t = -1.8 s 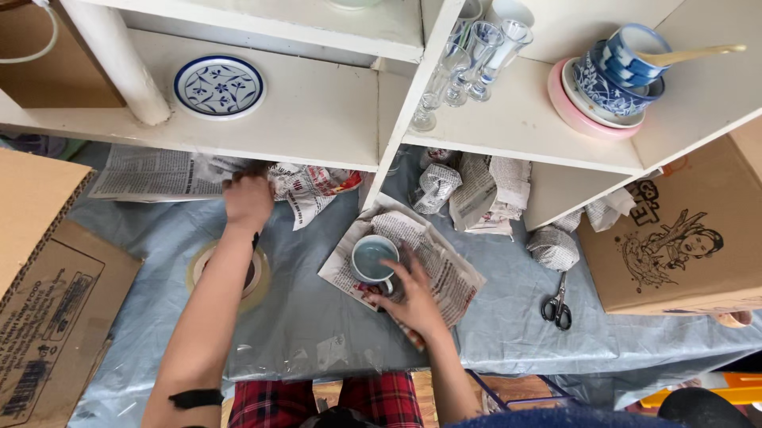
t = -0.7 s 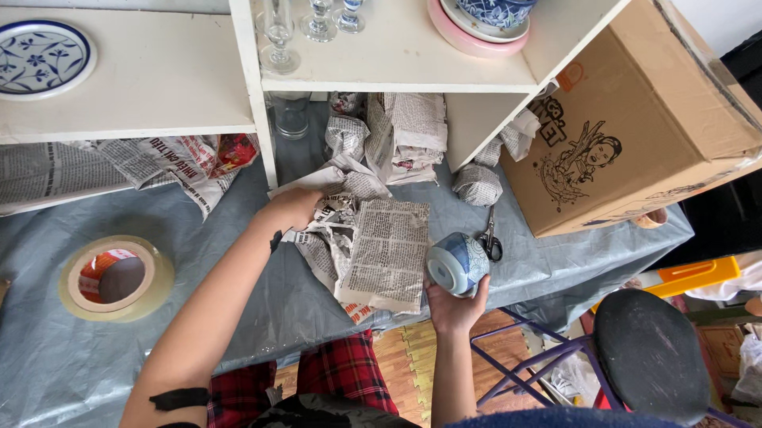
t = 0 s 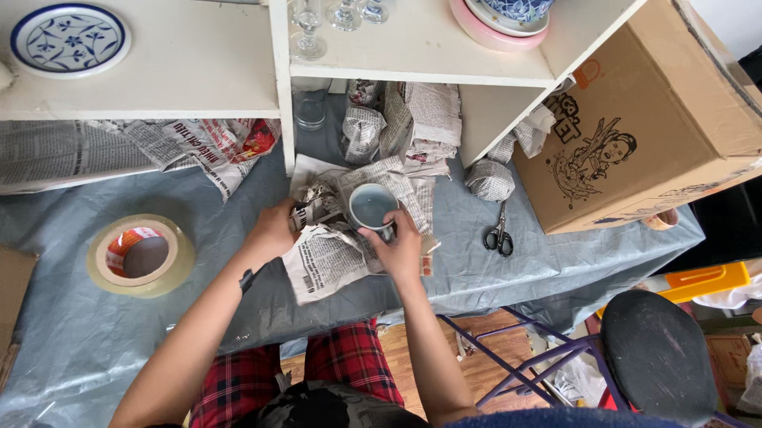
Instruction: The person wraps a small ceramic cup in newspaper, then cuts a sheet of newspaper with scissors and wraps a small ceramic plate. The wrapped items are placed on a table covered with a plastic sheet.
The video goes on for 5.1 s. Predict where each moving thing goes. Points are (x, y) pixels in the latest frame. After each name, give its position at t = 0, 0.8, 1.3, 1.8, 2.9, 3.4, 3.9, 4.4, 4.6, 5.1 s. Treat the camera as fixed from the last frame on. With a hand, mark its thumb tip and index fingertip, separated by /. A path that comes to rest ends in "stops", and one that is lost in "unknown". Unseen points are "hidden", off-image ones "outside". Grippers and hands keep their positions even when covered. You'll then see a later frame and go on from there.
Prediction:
newspaper sheet with orange print: (411, 226) (357, 223) (358, 220) (351, 209) (352, 209) (347, 200) (358, 220) (356, 217) (356, 222) (364, 221)
crumpled newspaper sheet with black print: (333, 238) (364, 228) (353, 226) (354, 214) hidden hidden hidden hidden hidden hidden
left hand: (307, 225)/(300, 204) (352, 233)/(339, 212) (357, 240)/(351, 234) (348, 234)/(343, 239) (349, 228)/(360, 208) (359, 243)/(353, 220) (343, 244)/(348, 225) (351, 250)/(341, 231) (363, 241)/(346, 206) (354, 236)/(363, 217)
right hand: (364, 234)/(387, 224) (355, 256)/(376, 217) (367, 274)/(372, 222) (365, 257)/(359, 239) (368, 237)/(366, 225) (352, 223)/(348, 205) (377, 250)/(368, 224) (366, 240)/(363, 230) (364, 235)/(358, 225) (353, 277)/(372, 225)

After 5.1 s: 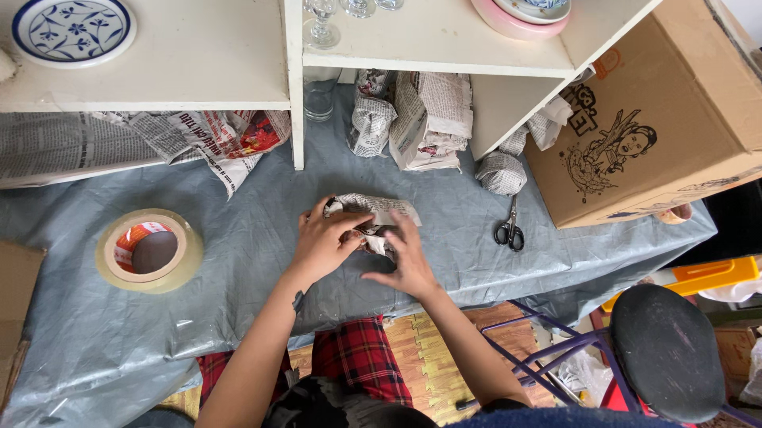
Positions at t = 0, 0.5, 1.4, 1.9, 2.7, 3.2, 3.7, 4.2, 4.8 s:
newspaper sheet with orange print: (373, 221) (363, 222) (345, 214) (353, 218) (336, 200) (336, 201) (352, 195) (354, 219) (337, 225)
left hand: (362, 236)/(372, 217) (360, 229)/(355, 211) (354, 227)/(353, 204) (354, 226)/(353, 214) (331, 256)/(318, 225) (317, 233)/(274, 218) (330, 217)/(332, 213) (336, 209)/(338, 211) (337, 194)/(324, 179)
right hand: (362, 278)/(381, 226) (374, 240)/(379, 223) (358, 224)/(358, 206) (382, 263)/(373, 230) (343, 242)/(346, 230) (328, 239)/(335, 234) (332, 250)/(337, 235) (368, 198)/(370, 184) (355, 219)/(355, 203)

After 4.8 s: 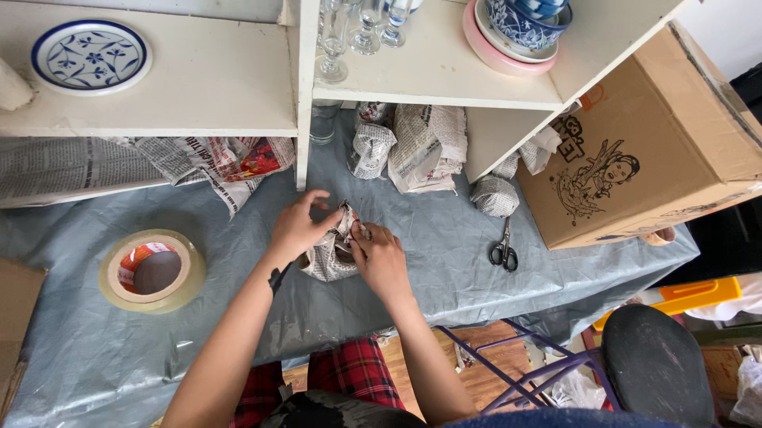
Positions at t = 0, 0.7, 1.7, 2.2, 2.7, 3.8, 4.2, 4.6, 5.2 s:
newspaper sheet with orange print: (336, 246) (335, 261) (327, 235) (315, 243) (313, 250) (321, 254) (322, 258) stops
clear tape strip: hidden hidden hidden hidden (333, 326) (350, 331) (333, 244) (300, 226) hidden
left hand: (336, 216)/(324, 201) (322, 231)/(322, 228) (308, 216)/(306, 204) (295, 224)/(296, 212) (291, 238)/(282, 221) (301, 234)/(295, 207) (306, 237)/(288, 192) (307, 238)/(279, 194) (301, 249)/(299, 236)
right hand: (354, 241)/(354, 225) (333, 233)/(330, 217) (347, 289)/(357, 281) (323, 339)/(331, 312) (331, 335)/(337, 331) (358, 337)/(357, 339) (344, 246)/(352, 253) (306, 233)/(320, 233) (311, 236)/(327, 233)

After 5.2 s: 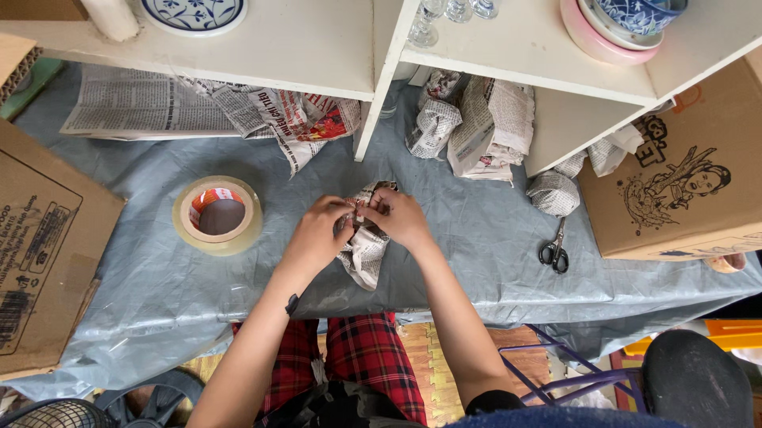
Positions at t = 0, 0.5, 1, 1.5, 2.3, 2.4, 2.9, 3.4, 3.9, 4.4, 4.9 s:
newspaper sheet with orange print: (367, 239) (360, 233) (365, 237) (357, 225) (361, 220) (363, 220) (362, 216) (359, 216) (362, 214) stops
left hand: (351, 222)/(352, 210) (348, 215)/(346, 199) (350, 215)/(350, 192) (364, 263)/(358, 228) (358, 234)/(339, 202) (344, 246)/(335, 206) (358, 243)/(359, 228) (364, 249)/(366, 231) (348, 231)/(346, 210) (254, 257)/(251, 235) (248, 304)/(243, 304)
right hand: (360, 212)/(375, 211) (355, 208)/(373, 199) (355, 215)/(387, 177) (361, 207)/(372, 180) (360, 246)/(363, 226) (360, 249)/(363, 230) (372, 235)/(366, 230) (372, 216)/(366, 207) (350, 250)/(363, 224) (352, 239)/(366, 224) (351, 235)/(365, 219)

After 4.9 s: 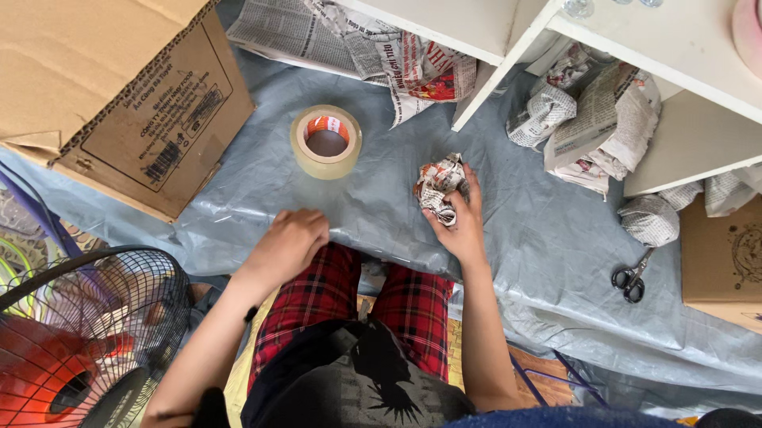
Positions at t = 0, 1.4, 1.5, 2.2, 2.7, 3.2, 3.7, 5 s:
left hand: (321, 240)/(317, 239) (434, 219)/(443, 192) (432, 221)/(439, 182) (424, 221)/(432, 190) (419, 223)/(436, 179) (417, 231)/(422, 199) (415, 231)/(432, 192) (352, 238)/(354, 216)
right hand: (425, 210)/(444, 200) (435, 212)/(438, 200) (437, 209)/(437, 199) (433, 203)/(429, 197) (423, 214)/(457, 185) (423, 211)/(431, 201) (420, 220)/(433, 208) (438, 210)/(449, 199)

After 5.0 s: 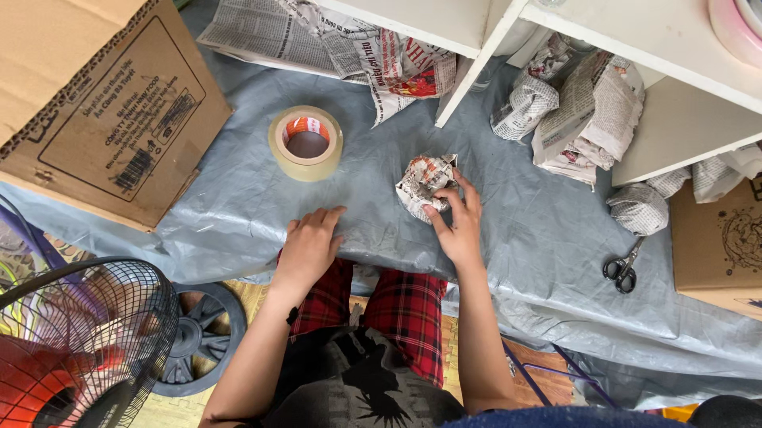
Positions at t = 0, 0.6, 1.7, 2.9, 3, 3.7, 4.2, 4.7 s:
newspaper sheet with orange print: (426, 187) (424, 183) (415, 198) (413, 209) (414, 210) (419, 205) (426, 211) (425, 212)
clear tape strip: hidden (367, 268) (428, 164) (430, 166) (431, 166) hidden hidden hidden
left hand: (339, 240)/(340, 217) (356, 275)/(352, 267) (436, 154)/(427, 157) (432, 175)/(421, 146) (428, 178)/(424, 146) (425, 186)/(430, 165) (425, 218)/(427, 174) (419, 200)/(403, 175)
right hand: (425, 208)/(436, 197) (424, 205)/(434, 194) (416, 224)/(425, 213) (412, 230)/(430, 189) (413, 230)/(427, 192) (416, 229)/(429, 197) (421, 245)/(446, 187) (403, 247)/(447, 196)

